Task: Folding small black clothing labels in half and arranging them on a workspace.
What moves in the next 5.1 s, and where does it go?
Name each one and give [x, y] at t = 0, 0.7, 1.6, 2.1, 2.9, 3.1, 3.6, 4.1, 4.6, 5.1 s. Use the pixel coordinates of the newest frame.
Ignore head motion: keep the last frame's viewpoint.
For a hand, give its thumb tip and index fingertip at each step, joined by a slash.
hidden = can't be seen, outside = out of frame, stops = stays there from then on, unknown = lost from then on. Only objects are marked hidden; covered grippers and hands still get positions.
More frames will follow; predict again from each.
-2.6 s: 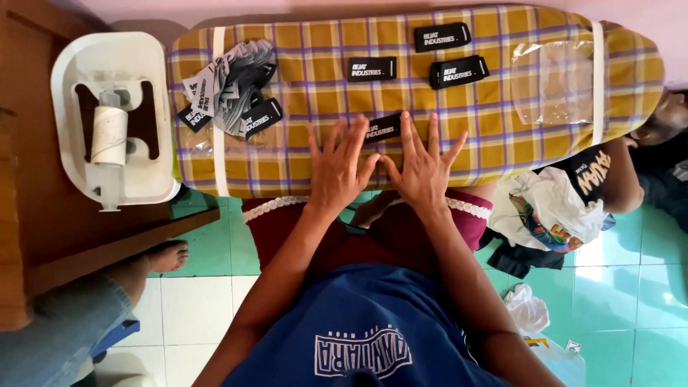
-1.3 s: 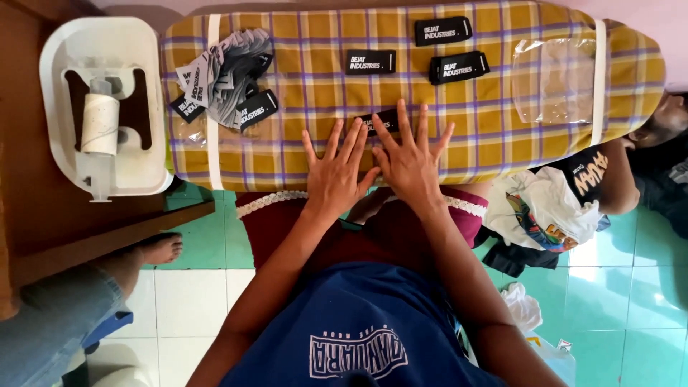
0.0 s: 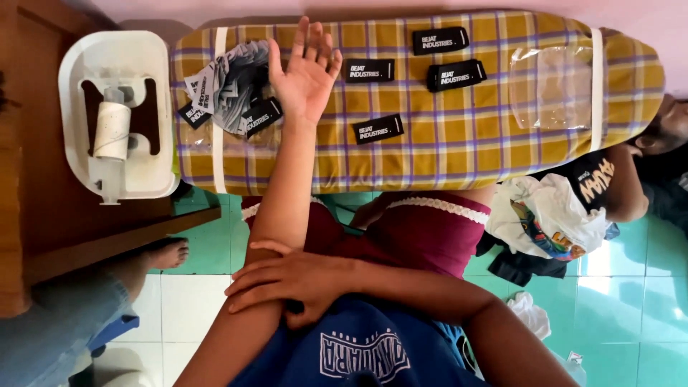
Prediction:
black BEJAT INDUSTRIES label: [378, 129] [378, 129] [374, 134] [371, 114] [365, 72] [364, 72] [364, 73] [362, 71] [365, 76] [364, 79]
left hand: [271, 43]/[305, 24] [270, 43]/[305, 21] [343, 79]/[341, 56] [345, 78]/[346, 61] [335, 73]/[338, 64] [339, 75]/[338, 71] [339, 71]/[339, 73] [347, 76]/[348, 64] stops
right hand: [281, 314]/[234, 308] [287, 281]/[247, 285] [383, 144]/[375, 109] [372, 122]/[371, 100] [358, 81]/[362, 68] [358, 81]/[361, 64] [353, 81]/[355, 68] [357, 82]/[356, 69] [366, 103]/[368, 64] [376, 84]/[377, 68]

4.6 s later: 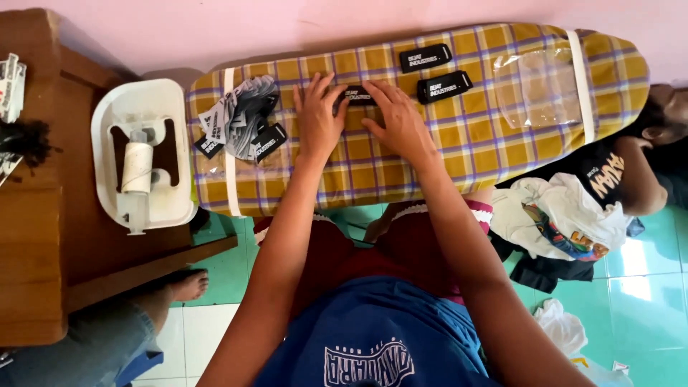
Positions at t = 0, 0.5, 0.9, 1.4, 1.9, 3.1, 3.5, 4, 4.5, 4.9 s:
left hand: [347, 99]/[346, 86] [344, 99]/[346, 89] [348, 100]/[343, 88] [343, 101]/[342, 107] [335, 92]/[342, 101] [342, 97]/[337, 101] [343, 95]/[336, 87] [352, 106]/[350, 97] [348, 119]/[343, 122] [266, 156]/[244, 158]
right hand: [364, 119]/[362, 85] [372, 102]/[372, 88] [376, 103]/[382, 86] [376, 103]/[378, 96] [372, 108]/[376, 90] [372, 108]/[365, 97] [381, 96]/[380, 83] [359, 111]/[360, 96] [376, 105]/[374, 98] [379, 102]/[376, 97]

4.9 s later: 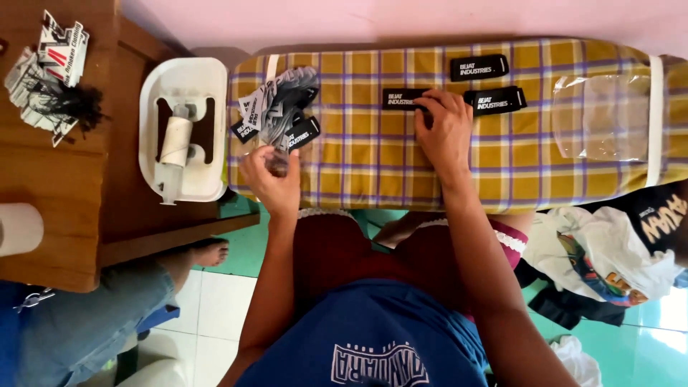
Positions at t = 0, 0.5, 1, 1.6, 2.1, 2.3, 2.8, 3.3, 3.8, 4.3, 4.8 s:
black BEJAT INDUSTRIES label: [300, 135] [325, 144] [409, 114] [409, 111] [408, 123] [402, 121] [399, 118] [406, 117] [415, 117] [408, 127] [403, 130]
left hand: [296, 149]/[275, 148] [331, 145]/[328, 145] [390, 112]/[386, 110] [391, 110]/[388, 108] [390, 116]/[392, 128] [378, 109]/[383, 121] [370, 107]/[373, 120] [386, 112]/[390, 120] [401, 126]/[389, 127] [402, 119]/[392, 114] [405, 125]/[409, 109]
right hand: [420, 110]/[417, 104] [418, 114]/[416, 103] [412, 117]/[409, 105] [418, 109]/[429, 108] [426, 109]/[427, 125] [417, 115]/[425, 133] [421, 117]/[426, 134] [416, 109]/[415, 112] [430, 107]/[440, 110] [417, 121]/[411, 119] [409, 122]/[411, 109]

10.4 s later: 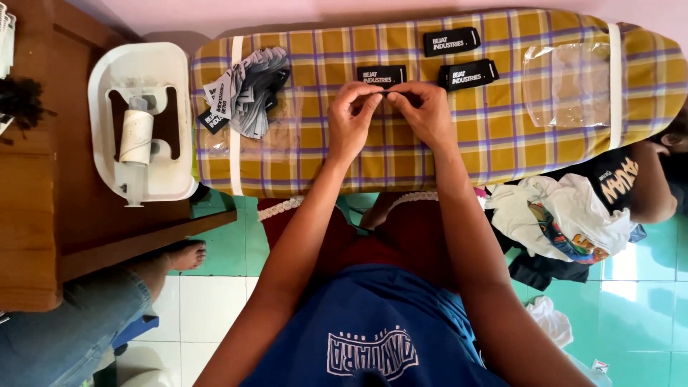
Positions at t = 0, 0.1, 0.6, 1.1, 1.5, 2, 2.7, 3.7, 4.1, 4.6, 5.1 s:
black BEJAT INDUSTRIES label: [384, 94] [382, 93] [381, 82] [382, 102] [394, 113] [375, 141] [372, 130] [373, 135] [368, 137] [368, 144] [371, 144]
left hand: [378, 94]/[380, 88] [377, 92]/[378, 88] [374, 87]/[371, 103] [367, 88]/[375, 93] [379, 120]/[389, 114] [361, 153]/[359, 142] [359, 161]/[359, 137] [389, 183]/[364, 142] [374, 177]/[340, 133] [379, 179]/[347, 134] [379, 180]/[347, 139]
right hand: [386, 93]/[385, 87] [383, 96]/[383, 85] [386, 95]/[383, 80] [381, 107]/[382, 96] [387, 116]/[403, 117] [405, 130]/[409, 120] [362, 166]/[361, 125] [368, 167]/[379, 131] [380, 162]/[386, 138] [381, 173]/[392, 141] [378, 168]/[388, 145]

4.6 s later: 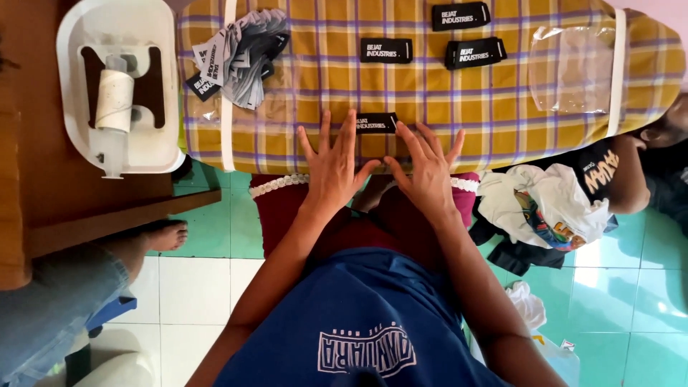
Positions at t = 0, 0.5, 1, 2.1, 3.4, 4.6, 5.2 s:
black BEJAT INDUSTRIES label: [374, 124] [377, 124] [378, 125] [375, 124] [375, 123] [386, 53] [384, 52]
left hand: [383, 161]/[353, 112] [383, 163]/[352, 118] [376, 168]/[353, 115] [360, 130]/[357, 110] [356, 128]/[356, 115] [364, 49]/[362, 44] [368, 45]/[364, 48]
right hand: [386, 155]/[399, 122] [383, 150]/[394, 126] [389, 155]/[397, 135] [394, 127]/[393, 113] [395, 120]/[395, 109] [414, 45]/[414, 58] [407, 42]/[413, 52]

